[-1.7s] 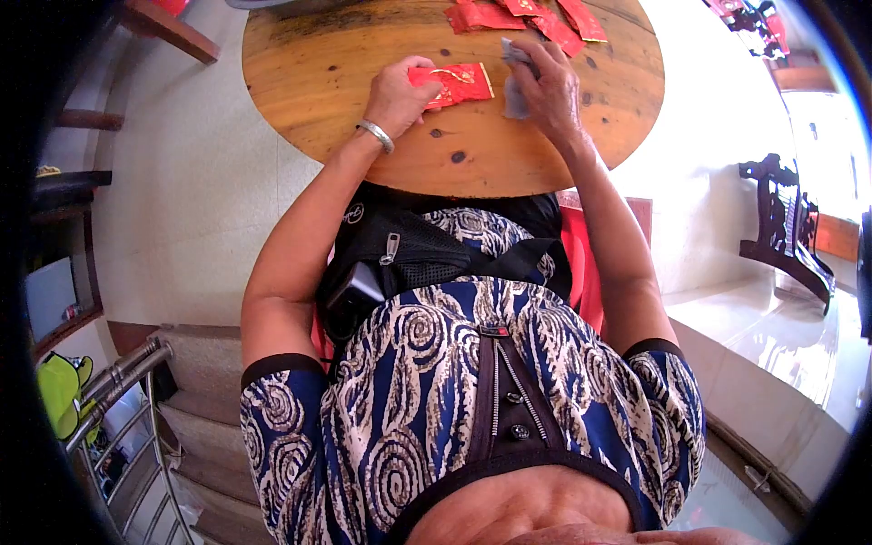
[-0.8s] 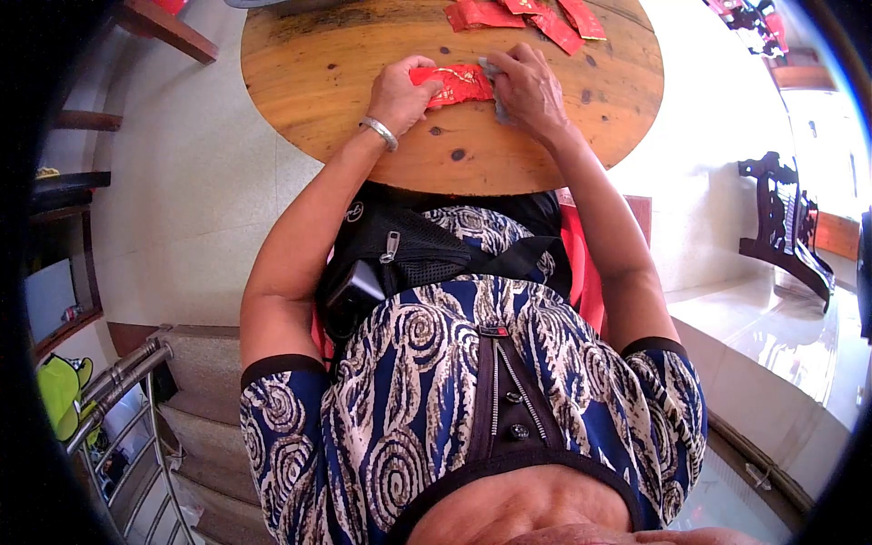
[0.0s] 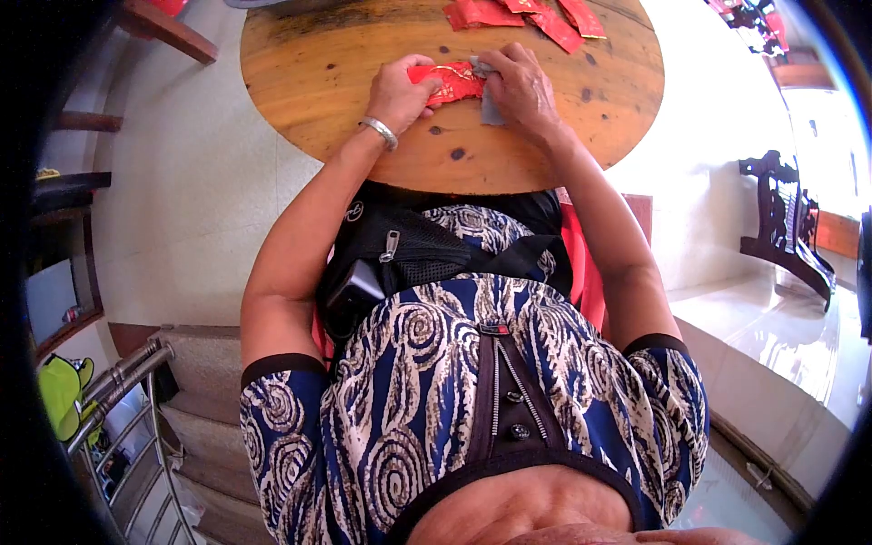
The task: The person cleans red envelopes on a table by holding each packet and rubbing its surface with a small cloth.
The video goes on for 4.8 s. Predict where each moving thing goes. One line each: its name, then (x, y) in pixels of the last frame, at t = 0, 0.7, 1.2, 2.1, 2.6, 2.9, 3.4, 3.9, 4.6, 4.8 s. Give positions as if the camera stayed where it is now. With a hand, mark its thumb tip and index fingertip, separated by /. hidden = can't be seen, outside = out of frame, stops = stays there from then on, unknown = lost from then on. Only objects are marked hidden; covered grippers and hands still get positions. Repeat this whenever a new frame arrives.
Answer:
small gray cloth: (488, 90) (463, 103) (484, 96) (460, 104) (486, 102) (491, 106) (506, 81) (479, 92) (496, 84) (463, 98)
right hand: (491, 73)/(482, 59) (466, 90)/(453, 76) (489, 79)/(480, 62) (465, 101)/(445, 85) (484, 95)/(481, 73) (488, 93)/(486, 72) (513, 64)/(508, 46) (484, 75)/(472, 57) (499, 68)/(492, 49) (464, 81)/(452, 66)

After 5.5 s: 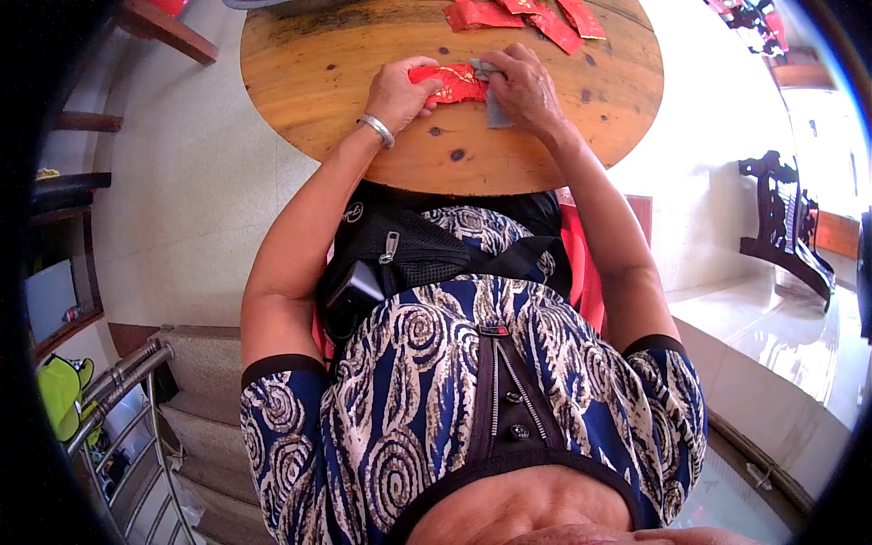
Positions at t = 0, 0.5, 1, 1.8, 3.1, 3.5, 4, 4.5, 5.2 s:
red envelope with gold print: (450, 83) (456, 88) (464, 87) (469, 59) (465, 82) (473, 76) (453, 92) (472, 82) (467, 83)
small gray cloth: (493, 93) (527, 63) (552, 75) (534, 74) (481, 82) (526, 73) (458, 81) (493, 74) (486, 83)
left hand: (440, 82)/(438, 69) (445, 83)/(443, 74) (460, 80)/(453, 71) (446, 78)/(444, 58) (448, 88)/(446, 69) (447, 88)/(447, 70) stops
right hand: (492, 74)/(483, 58) (528, 61)/(528, 39) (481, 90)/(476, 75) (535, 58)/(538, 36) (489, 69)/(476, 55) (538, 61)/(529, 42) (463, 79)/(449, 62) (496, 64)/(480, 51) (493, 68)/(481, 49)

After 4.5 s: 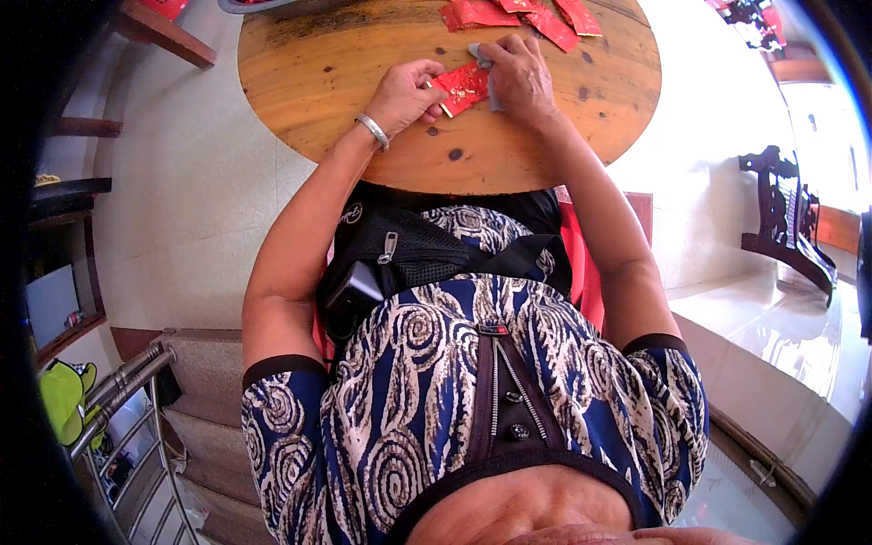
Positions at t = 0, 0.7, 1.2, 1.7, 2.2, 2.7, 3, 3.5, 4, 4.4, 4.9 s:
red envelope with gold print: (469, 82) (464, 82) (467, 75) (469, 77) (453, 89) (468, 80) (472, 77) (477, 68) (458, 86) (466, 80) (468, 76)
small gray cloth: (489, 74) (482, 82) (461, 98) (499, 77) (454, 91) (489, 75) (518, 73) (452, 102) (471, 88) (487, 76) (521, 63)
right hand: (492, 63)/(477, 50) (489, 67)/(476, 48) (464, 90)/(449, 67) (504, 66)/(493, 48) (459, 86)/(442, 67) (492, 68)/(474, 51) (521, 62)/(512, 43) (456, 92)/(441, 73) (474, 77)/(459, 61) (492, 68)/(476, 51) (529, 52)/(522, 29)

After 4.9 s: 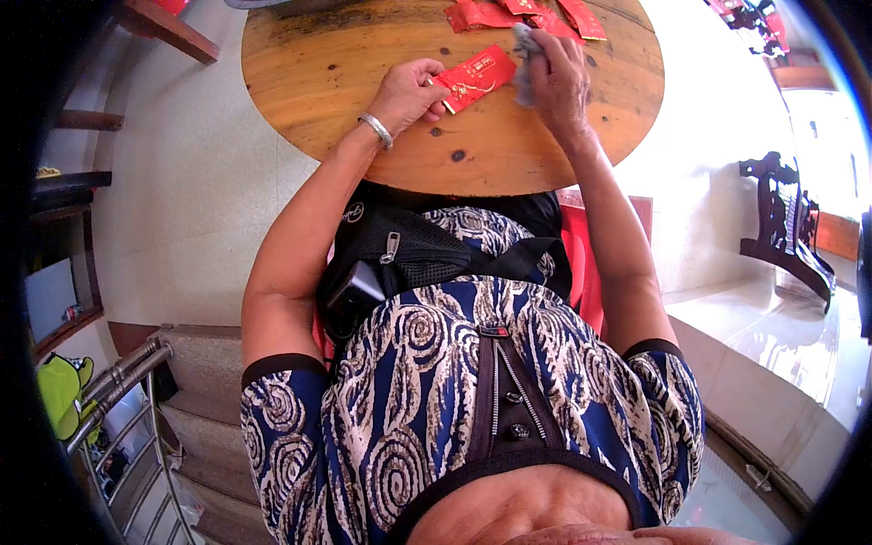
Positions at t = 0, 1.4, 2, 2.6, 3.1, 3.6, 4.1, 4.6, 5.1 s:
red envelope with gold print: (473, 78) (475, 72) (485, 25) hidden hidden hidden hidden hidden hidden
red envelope with gold print: (520, 5) (520, 5) (520, 5) (520, 5) (520, 5) outside (428, 63) (439, 74) (441, 80)
small gray cloth: (526, 65) (523, 73) (536, 73) (536, 73) (536, 73) (536, 73) (536, 73) (521, 72) (450, 77)
left hand: (448, 90)/(447, 77) (446, 84)/(444, 67) (431, 45)/(443, 45) (436, 61)/(442, 66) (446, 78)/(448, 72) (445, 78)/(447, 73) (423, 49)/(430, 55) (424, 69)/(425, 66) (438, 79)/(438, 78)
right hand: (534, 54)/(528, 32) (525, 67)/(521, 45) (511, 7)/(510, 18) outside (513, 13)/(531, 1) (501, 4)/outside (468, 93)/(475, 47) (526, 65)/(524, 42) (457, 77)/(446, 61)

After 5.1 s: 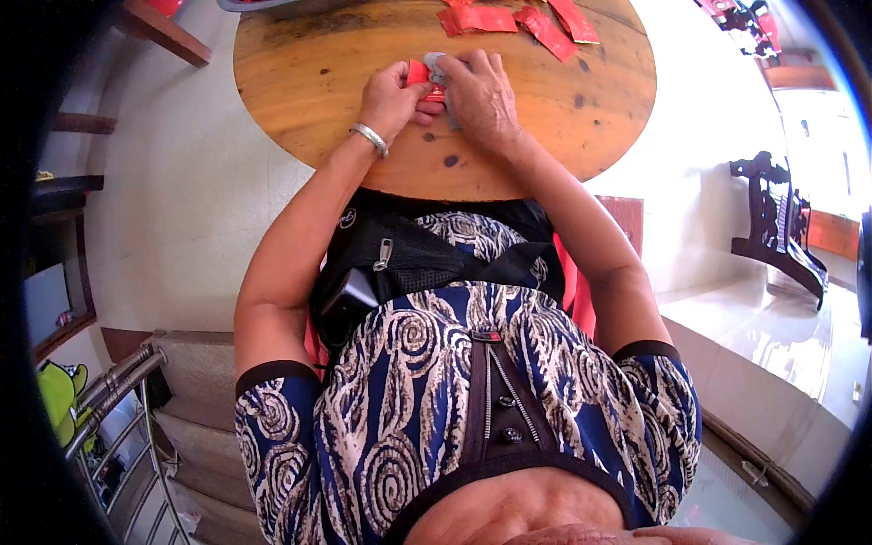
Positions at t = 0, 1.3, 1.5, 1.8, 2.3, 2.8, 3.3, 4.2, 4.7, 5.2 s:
red envelope with gold print: (435, 86) (445, 79) (443, 78) (445, 78) (439, 83) (447, 81) (452, 80) (465, 80) (468, 65) (464, 86)
small gray cloth: (443, 83) (462, 82) (476, 83) (492, 81) (439, 91) (460, 81) (488, 76) (538, 70) (518, 83) (524, 67)
left hand: (430, 83)/(430, 82) (426, 79)/(429, 74) (427, 78)/(427, 76) (420, 73)/(424, 77) (425, 77)/(433, 76) (429, 82)/(430, 78) (428, 81)/(428, 78) (439, 70)/(440, 62) (443, 81)/(445, 67) (439, 95)/(434, 81)
right hand: (449, 81)/(438, 65) (470, 75)/(457, 57) (482, 74)/(471, 59) (499, 73)/(488, 57) (442, 91)/(430, 66) (469, 73)/(456, 54) (495, 68)/(482, 52) (470, 80)/(470, 72) (514, 58)/(525, 38) (525, 64)/(521, 43)

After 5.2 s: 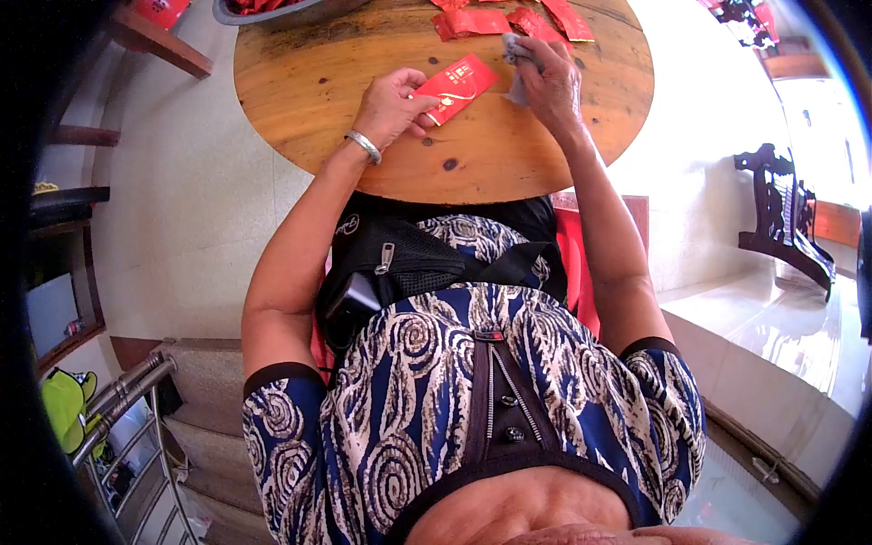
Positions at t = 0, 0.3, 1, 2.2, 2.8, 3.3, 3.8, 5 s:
red envelope with gold print: (454, 89) (454, 91) (452, 90) (451, 91) (439, 101) (442, 96) (455, 86) (460, 72)
small gray cloth: (518, 68) (427, 87) (477, 73) (476, 75) (445, 91) (451, 81) (478, 67) (491, 63)
left hand: (436, 99)/(430, 86) (434, 100)/(432, 85) (433, 97)/(426, 87) (430, 94)/(424, 85) (429, 94)/(426, 86) (428, 93)/(425, 86) (430, 89)/(427, 77) (425, 80)/(431, 72)
right hand: (519, 65)/(514, 45) (440, 96)/(428, 75) (482, 72)/(471, 57) (484, 76)/(473, 60) (458, 89)/(442, 69) (460, 82)/(447, 66) (486, 69)/(475, 55) (497, 65)/(488, 52)

